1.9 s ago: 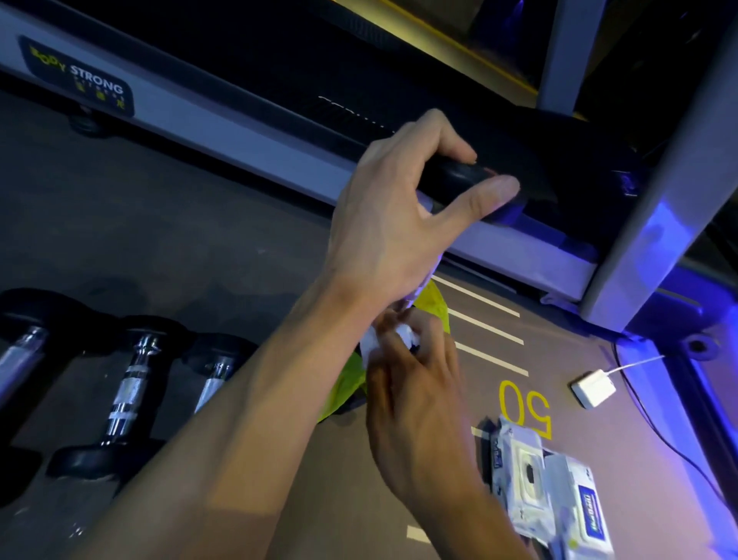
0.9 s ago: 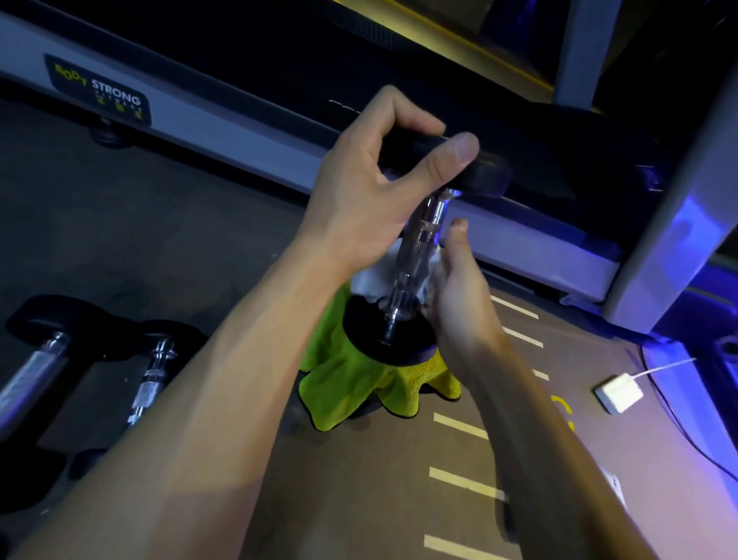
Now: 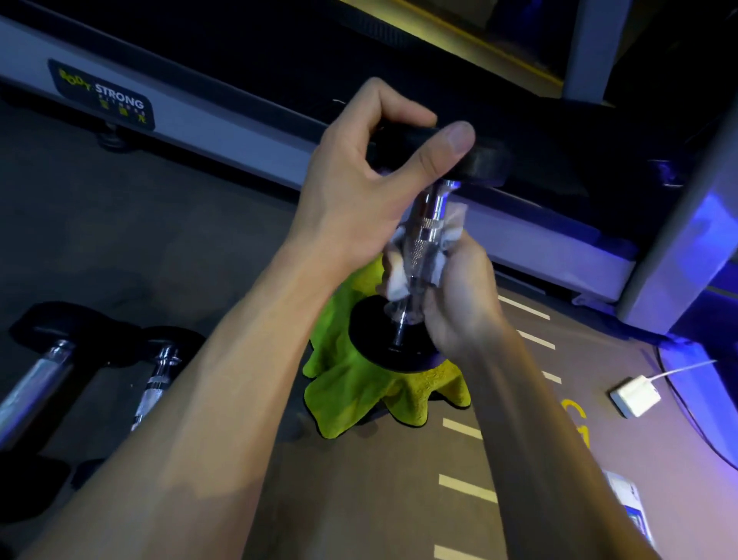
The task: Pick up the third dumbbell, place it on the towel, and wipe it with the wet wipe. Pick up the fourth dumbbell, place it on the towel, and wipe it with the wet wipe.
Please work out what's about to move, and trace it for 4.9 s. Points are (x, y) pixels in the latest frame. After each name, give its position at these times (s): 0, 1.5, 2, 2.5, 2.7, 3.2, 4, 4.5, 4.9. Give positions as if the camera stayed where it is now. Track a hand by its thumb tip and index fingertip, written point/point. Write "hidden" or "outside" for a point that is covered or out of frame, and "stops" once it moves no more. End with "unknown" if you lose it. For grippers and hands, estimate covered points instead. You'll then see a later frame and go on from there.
small black dumbbell with ringed chrome handle: (422, 248) (428, 247) (418, 240) (430, 256) (437, 256) (427, 255) (390, 247) (35, 454) outside
white wet wipe: (421, 254) (452, 202) (439, 201) (443, 233) (443, 281) (429, 245) (413, 289) (116, 485) outside
left hand: (458, 133)/(424, 134) (449, 117)/(445, 148) (438, 129)/(432, 148) (453, 143)/(448, 156) (471, 139)/(464, 156) (450, 136)/(445, 149) (404, 257)/(397, 250) (41, 439)/(89, 440) outside
right hand: (433, 222)/(394, 244) (446, 204)/(421, 217) (441, 186)/(413, 191) (449, 201)/(412, 274) (443, 288)/(427, 322) (407, 248)/(415, 257) (385, 302)/(394, 311) (93, 495)/(102, 521) outside

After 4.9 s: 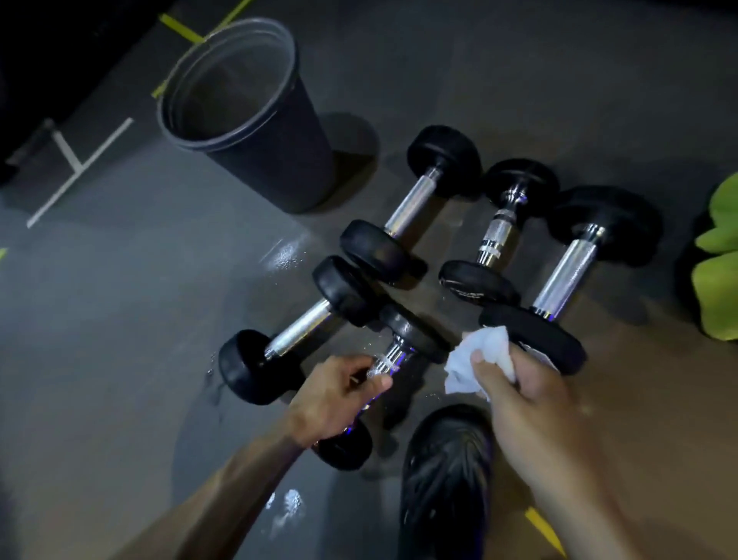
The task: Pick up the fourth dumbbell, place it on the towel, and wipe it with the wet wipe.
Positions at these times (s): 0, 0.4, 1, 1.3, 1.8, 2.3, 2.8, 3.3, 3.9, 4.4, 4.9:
small black dumbbell with ringed chrome handle: (376, 381) (403, 364) (394, 371) (394, 371) (394, 371) hidden hidden hidden hidden hidden hidden
larger black dumbbell with knurled chrome handle: (297, 330) (297, 330) (298, 333) (302, 332) (510, 172) hidden hidden hidden hidden hidden hidden
white wet wipe: (479, 360) (461, 349) (427, 364) (429, 343) outside hidden hidden hidden hidden hidden outside
left hand: (390, 376)/(382, 383) (411, 362)/(405, 356) (320, 313)/(315, 318) (335, 313)/(327, 324) (535, 80)/(497, 202) unknown
right hand: (474, 358)/(465, 373) (454, 346)/(448, 331) (423, 360)/(414, 363) (429, 342)/(423, 345) outside unknown

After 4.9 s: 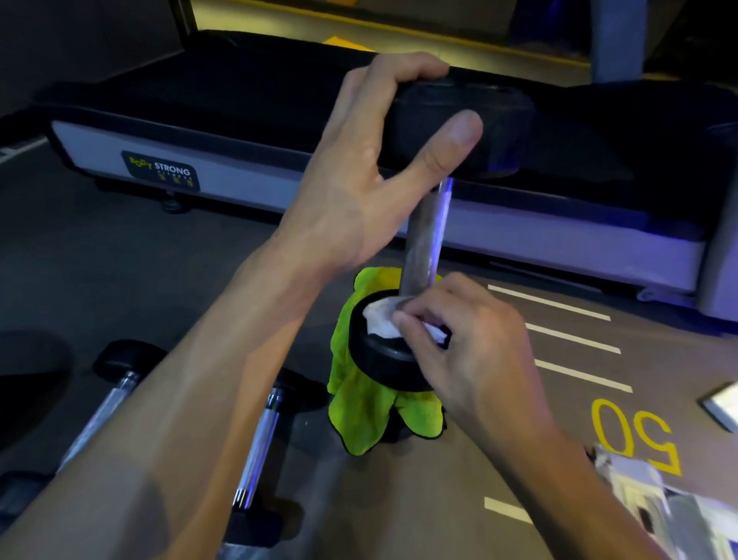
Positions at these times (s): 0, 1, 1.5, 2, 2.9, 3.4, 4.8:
white wet wipe: (392, 319) (399, 312) (407, 248) (413, 249) (401, 240) (387, 293) (428, 288)
left hand: (460, 120)/(440, 71) (475, 120)/(450, 76) (465, 111)/(450, 74) (411, 73)/(441, 65) (425, 74)/(453, 65) (420, 83)/(448, 68) (431, 84)/(448, 76)
right hand: (401, 311)/(401, 325) (415, 312)/(414, 313) (439, 243)/(431, 229) (425, 290)/(427, 237) (416, 268)/(417, 221) (397, 320)/(383, 302) (428, 291)/(448, 292)

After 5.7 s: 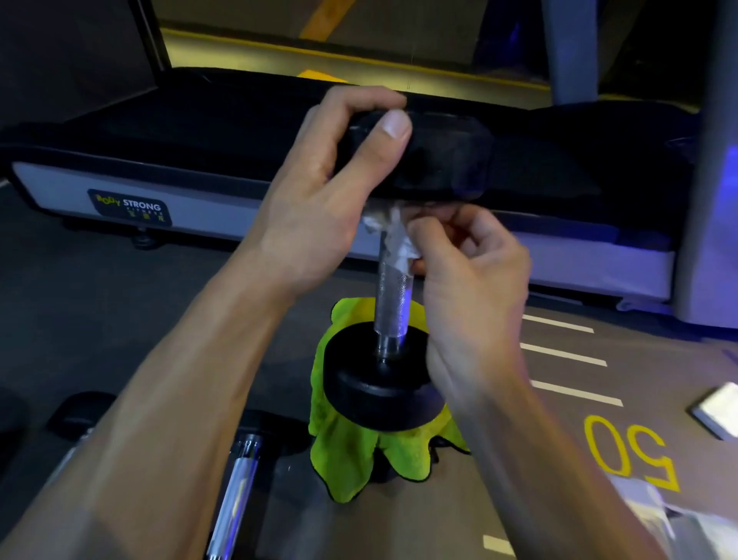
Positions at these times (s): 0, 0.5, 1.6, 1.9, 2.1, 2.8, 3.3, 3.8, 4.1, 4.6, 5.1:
larger black dumbbell with knurled chrome handle: (395, 277) (393, 275) (385, 274) (386, 282) (378, 289) (421, 287) (423, 279) (417, 285) (410, 272) (409, 276) (400, 283)
white wet wipe: (395, 234) (405, 261) (379, 353) (388, 346) (394, 352) (383, 351) (386, 314) (442, 268) (385, 314) (412, 224) (412, 254)
left hand: (394, 119)/(404, 107) (387, 122)/(398, 109) (406, 159)/(375, 117) (399, 172)/(371, 125) (381, 176)/(367, 125) (488, 174)/(414, 123) (484, 167)/(411, 121) (487, 170)/(413, 124) (477, 159)/(407, 119) (483, 152)/(410, 116) (463, 158)/(395, 119)
right hand: (412, 224)/(419, 216) (425, 246)/(415, 299) (370, 351)/(399, 362) (357, 361)/(372, 354) (366, 365)/(381, 355) (373, 362)/(409, 388) (384, 309)/(402, 337) (427, 285)/(458, 288) (372, 344)/(370, 324) (388, 294)/(391, 232) (369, 347)/(405, 263)

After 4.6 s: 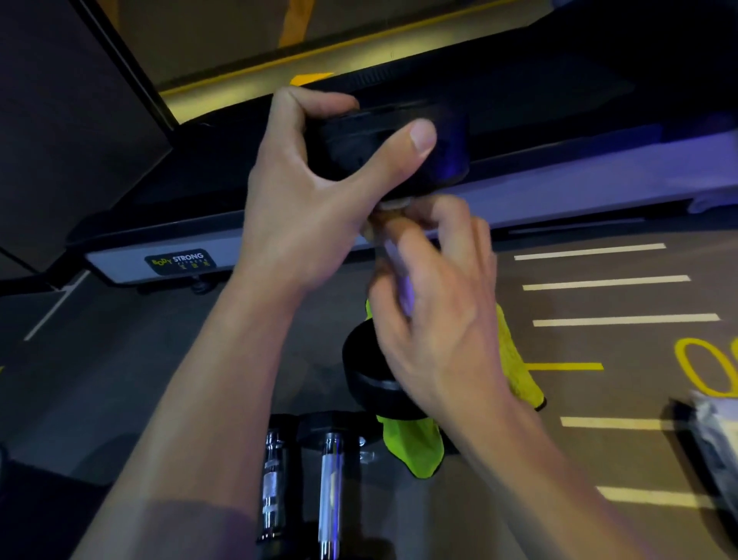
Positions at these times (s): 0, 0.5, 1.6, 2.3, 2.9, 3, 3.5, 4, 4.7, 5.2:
larger black dumbbell with knurled chrome handle: (398, 263) (388, 273) (339, 290) (336, 290) (326, 288) (327, 294) (324, 297) (317, 309) (370, 243) (368, 240)
white wet wipe: (392, 211) (400, 240) (393, 340) (366, 310) (360, 324) (345, 290) (339, 246) (374, 300) (400, 244) (404, 291)
left hand: (422, 126)/(354, 111) (401, 141)/(338, 122) (295, 182)/(249, 164) (285, 184)/(251, 162) (269, 185)/(237, 166) (270, 186)/(239, 168) (257, 194)/(232, 167) (268, 207)/(255, 158) (326, 137)/(338, 99) (314, 129)/(320, 98)
right hand: (389, 284)/(375, 225) (386, 337)/(396, 250) (406, 350)/(393, 356) (360, 305)/(362, 301) (347, 333)/(357, 324) (334, 300)/(348, 293) (339, 254)/(329, 266) (362, 298)/(362, 323) (390, 244)/(397, 277) (389, 306)/(404, 278)

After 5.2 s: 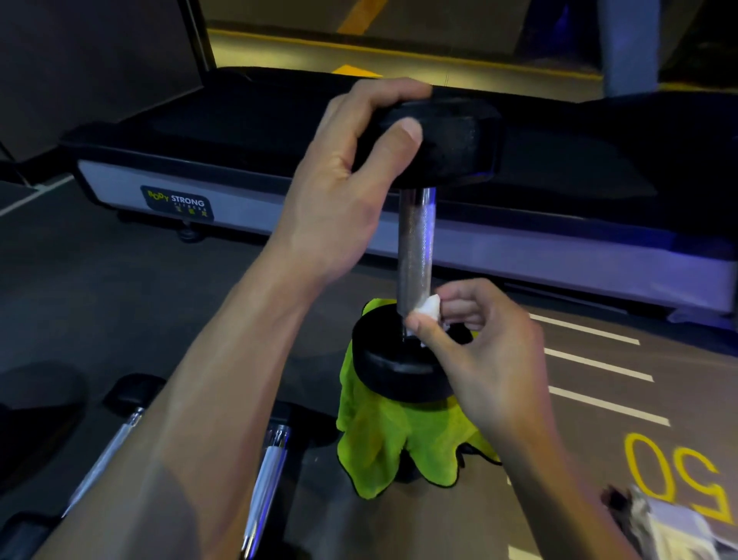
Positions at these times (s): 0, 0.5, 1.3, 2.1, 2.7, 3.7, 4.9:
larger black dumbbell with knurled chrome handle: (416, 252) (414, 251) (412, 246) (407, 246) (408, 248) (402, 247) (404, 254)
white wet wipe: (426, 312) (418, 285) (427, 193) (420, 209) (424, 303) (427, 298) (416, 228)
left hand: (409, 125)/(423, 97) (406, 128)/(423, 101) (399, 120)/(416, 90) (393, 119)/(414, 90) (396, 124)/(416, 94) (397, 111)/(395, 94) (404, 120)/(406, 99)
right hand: (405, 322)/(429, 299) (426, 281)/(427, 249) (397, 266)/(404, 216) (416, 236)/(416, 206) (426, 291)/(409, 291) (429, 306)/(424, 292) (422, 244)/(434, 210)

